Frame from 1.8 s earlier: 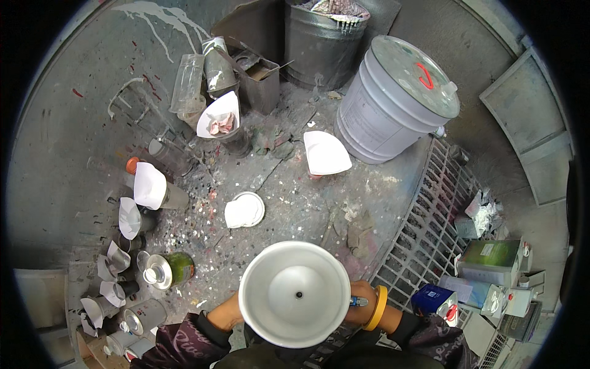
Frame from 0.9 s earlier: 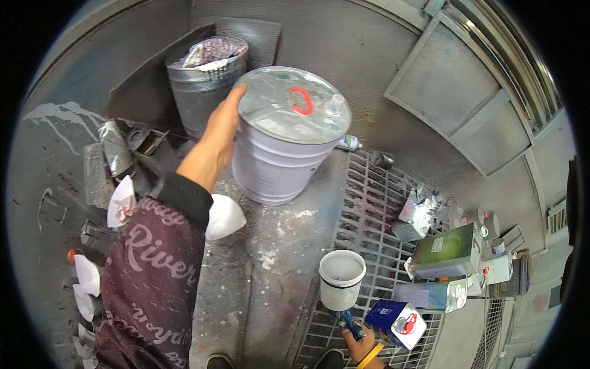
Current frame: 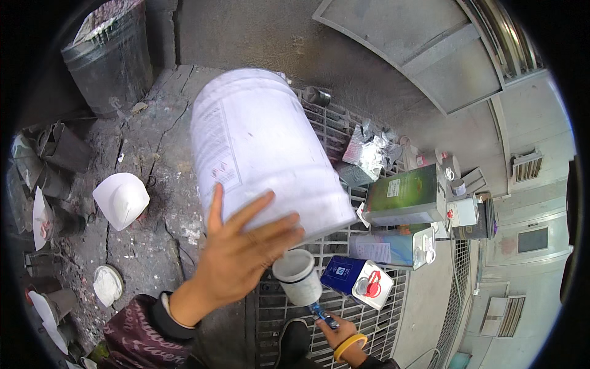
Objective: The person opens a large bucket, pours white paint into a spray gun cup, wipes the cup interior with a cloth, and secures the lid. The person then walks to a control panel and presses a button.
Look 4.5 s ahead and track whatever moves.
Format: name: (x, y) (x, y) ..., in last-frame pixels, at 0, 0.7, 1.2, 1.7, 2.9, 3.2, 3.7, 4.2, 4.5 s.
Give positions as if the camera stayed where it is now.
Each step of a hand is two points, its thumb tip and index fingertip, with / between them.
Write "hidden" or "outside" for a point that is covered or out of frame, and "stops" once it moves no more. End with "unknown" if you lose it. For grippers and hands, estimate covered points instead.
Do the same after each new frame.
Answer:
blue spray gun with white cup: (301, 283) (304, 264) (320, 276) (289, 284) (295, 277) (252, 286) (131, 280) hidden hidden
large white bucket with red handle: (265, 157) (254, 148) (222, 100) (248, 159) (187, 80) (191, 84) stops
round plastic cup lid: (109, 284) (109, 284) (109, 284) (109, 284) (109, 284) (109, 284) (109, 284) (114, 279) (139, 315)
left hand: (270, 249)/(297, 232) (197, 150)/(196, 113) (129, 82)/(136, 66) (225, 240)/(230, 217) (144, 68)/(117, 68) (107, 130)/(101, 118) (130, 323)/(108, 316) (140, 286)/(103, 264) (165, 322)/(129, 302)
right hand: (317, 321)/(324, 316) (317, 305)/(327, 285) (321, 306)/(330, 285) (308, 321)/(314, 307) (292, 299)/(295, 280) (277, 298)/(279, 280) (204, 288)/(197, 264) (41, 281)/(39, 253) unknown

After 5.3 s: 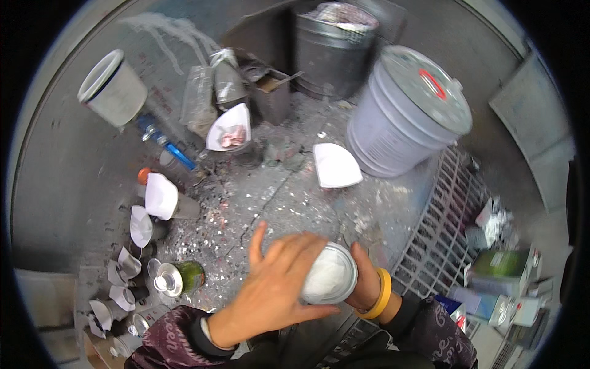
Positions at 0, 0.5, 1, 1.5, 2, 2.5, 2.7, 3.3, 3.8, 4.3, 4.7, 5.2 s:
round plastic cup lid: (327, 273) (367, 286) (371, 285) (376, 283) (388, 281) (388, 279) (392, 281) (378, 277) (385, 273) (387, 274) (381, 279) (385, 285)
small white cloth: (323, 275) (370, 281) (373, 273) (376, 265) (379, 303) (375, 269) (379, 276) (375, 264) (379, 285) (375, 259) hidden hidden
left hand: (329, 303)/(327, 242) (346, 290)/(348, 281) (361, 310)/(377, 296) (353, 288)/(378, 264) (371, 307)/(373, 291) (363, 274)/(363, 267) (369, 282)/(372, 272) (367, 267)/(364, 259) (358, 303)/(371, 292) (356, 275)/(369, 264) (376, 285)/(390, 273) (377, 283)/(388, 271)
right hand: (354, 237)/(308, 241) (399, 254)/(343, 245) (402, 257)/(352, 248) (408, 254)/(360, 247) (419, 283)/(388, 244) (420, 281)/(390, 242) (424, 284)/(394, 243) (408, 270)/(380, 243) (418, 261)/(387, 240) (421, 258)/(385, 240) (412, 260)/(372, 245) (419, 283)/(386, 246)

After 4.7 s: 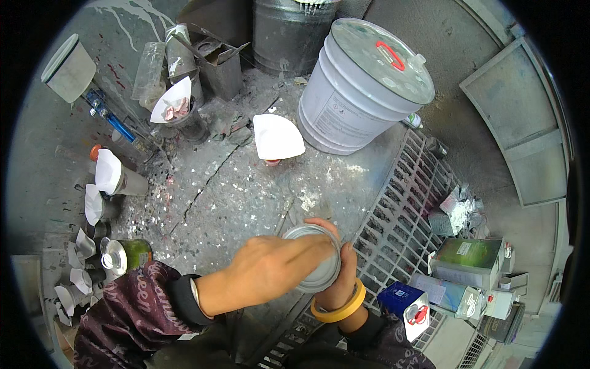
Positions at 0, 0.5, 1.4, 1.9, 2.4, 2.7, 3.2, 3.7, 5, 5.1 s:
round plastic cup lid: (313, 258) (314, 265) (325, 264) (320, 268) (326, 271) (334, 272) (339, 270) (289, 246) (283, 248) (289, 245)
small white cloth: hidden hidden (319, 245) (329, 276) (326, 257) (328, 259) (328, 270) (288, 239) (284, 240) (289, 237)
left hand: (311, 266)/(325, 252) (310, 264)/(320, 249) (306, 250)/(306, 237) (312, 275)/(329, 259) (311, 261)/(319, 244) (317, 264)/(313, 247) (326, 279)/(317, 272) (275, 239)/(277, 226) (270, 240)/(279, 222) (271, 243)/(284, 223)
right hand: (353, 239)/(309, 221) (356, 265)/(322, 221) (358, 293)/(341, 222) (357, 291)/(328, 225) (354, 306)/(341, 232) (348, 325)/(359, 245) (319, 312)/(368, 263) (343, 247)/(309, 219) (310, 255)/(290, 234) (312, 255)/(291, 234)

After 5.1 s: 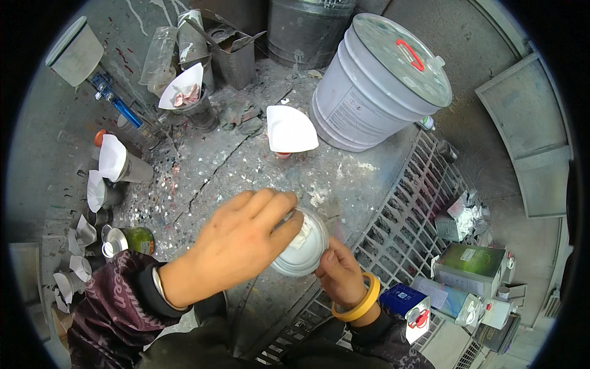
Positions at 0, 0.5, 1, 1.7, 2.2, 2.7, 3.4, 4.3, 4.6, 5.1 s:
round plastic cup lid: (299, 243) (301, 248) (306, 241) (302, 239) (303, 246) (306, 243) (315, 238) (318, 246) (312, 247) (309, 241)
small white cloth: (301, 234) (301, 230) (301, 225) (295, 219) (303, 228) (303, 221) (305, 242) (312, 259) (299, 236) (299, 230)
left hand: (281, 240)/(296, 220) (291, 254)/(311, 236) (289, 230)/(285, 215) (290, 227)/(282, 217) (301, 230)/(294, 217) (286, 237)/(302, 222) (297, 257)/(287, 251) (309, 271)/(301, 266) (297, 249)/(284, 249) (315, 263)/(316, 252)
right hand: (323, 254)/(301, 231) (323, 264)/(300, 237) (322, 274)/(310, 228) (310, 272)/(310, 230) (317, 278)/(327, 223) (336, 259)/(321, 217) (311, 288)/(339, 223) (295, 299)/(342, 238) (291, 294)/(336, 235) (312, 281)/(321, 233)

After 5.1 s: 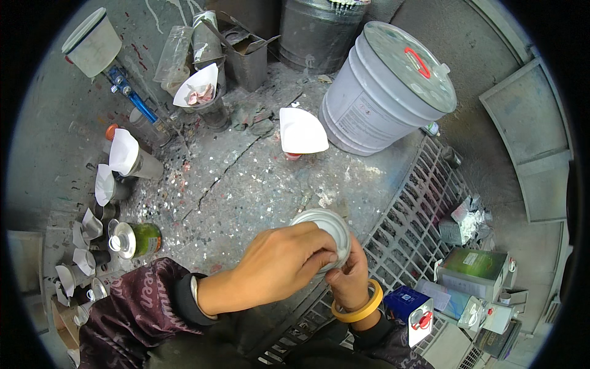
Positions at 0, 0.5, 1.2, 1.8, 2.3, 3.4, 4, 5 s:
large white bucket with red handle: (386, 89) (386, 89) (386, 89) (386, 89) (386, 89) (423, 187) (385, 91) (375, 98)
round plastic cup lid: (320, 238) (322, 249) (498, 237) (450, 232) (429, 258) (378, 282) (372, 257) (381, 115)
small white cloth: (310, 227) (310, 220) (261, 231) (247, 208) stops
left hand: (325, 258)/(327, 248) (296, 225)/(294, 217) (262, 230)/(255, 230) (287, 141)/(283, 121) (367, 34)/(355, 29) (427, 197)/(437, 183) (376, 41)/(361, 34) (256, 303)/(259, 294)
right hand: (322, 277)/(331, 231) (334, 281)/(335, 233) (502, 240)/(498, 241) (477, 247)/(462, 223) (466, 279)/(452, 245) (399, 294)/(387, 279) (405, 269)/(392, 254) (408, 100)/(382, 95)

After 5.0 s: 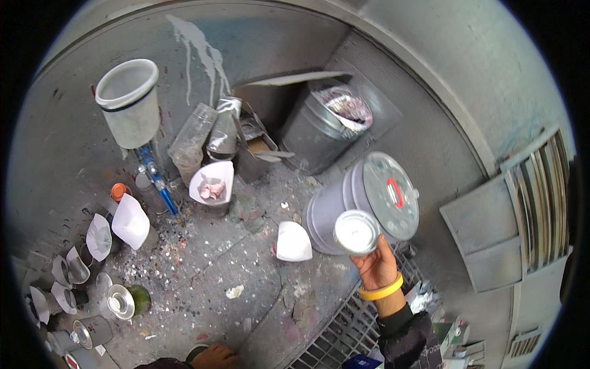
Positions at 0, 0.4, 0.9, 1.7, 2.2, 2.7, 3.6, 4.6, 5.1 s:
round plastic cup lid: (357, 232) (301, 133) (290, 116) (323, 119) (279, 83) (123, 79) stops
mixing cup with white paper strainer: (132, 221) (132, 221) (132, 221) (132, 221) (132, 221) (132, 221) (172, 262) (277, 304) (285, 312)
flat paint stirring stick: hidden (94, 190) (94, 190) (94, 190) (94, 190) (94, 190) (138, 211) (395, 321) (360, 330)
left hand: (231, 365)/(235, 358) (241, 368)/(243, 359) outside/(244, 363) outside/(243, 361) (241, 366)/(240, 360) (241, 361)/(240, 354) (188, 270)/(164, 251) (268, 316)/(253, 274) (280, 314)/(269, 275)
right hand: (382, 235)/(363, 226) (295, 138)/(308, 128) (282, 132)/(296, 109) (329, 111)/(331, 117) (270, 108)/(287, 77) (145, 107)/(106, 69) (276, 342)/(274, 309) (459, 313)/(439, 314) (425, 312)/(404, 313)

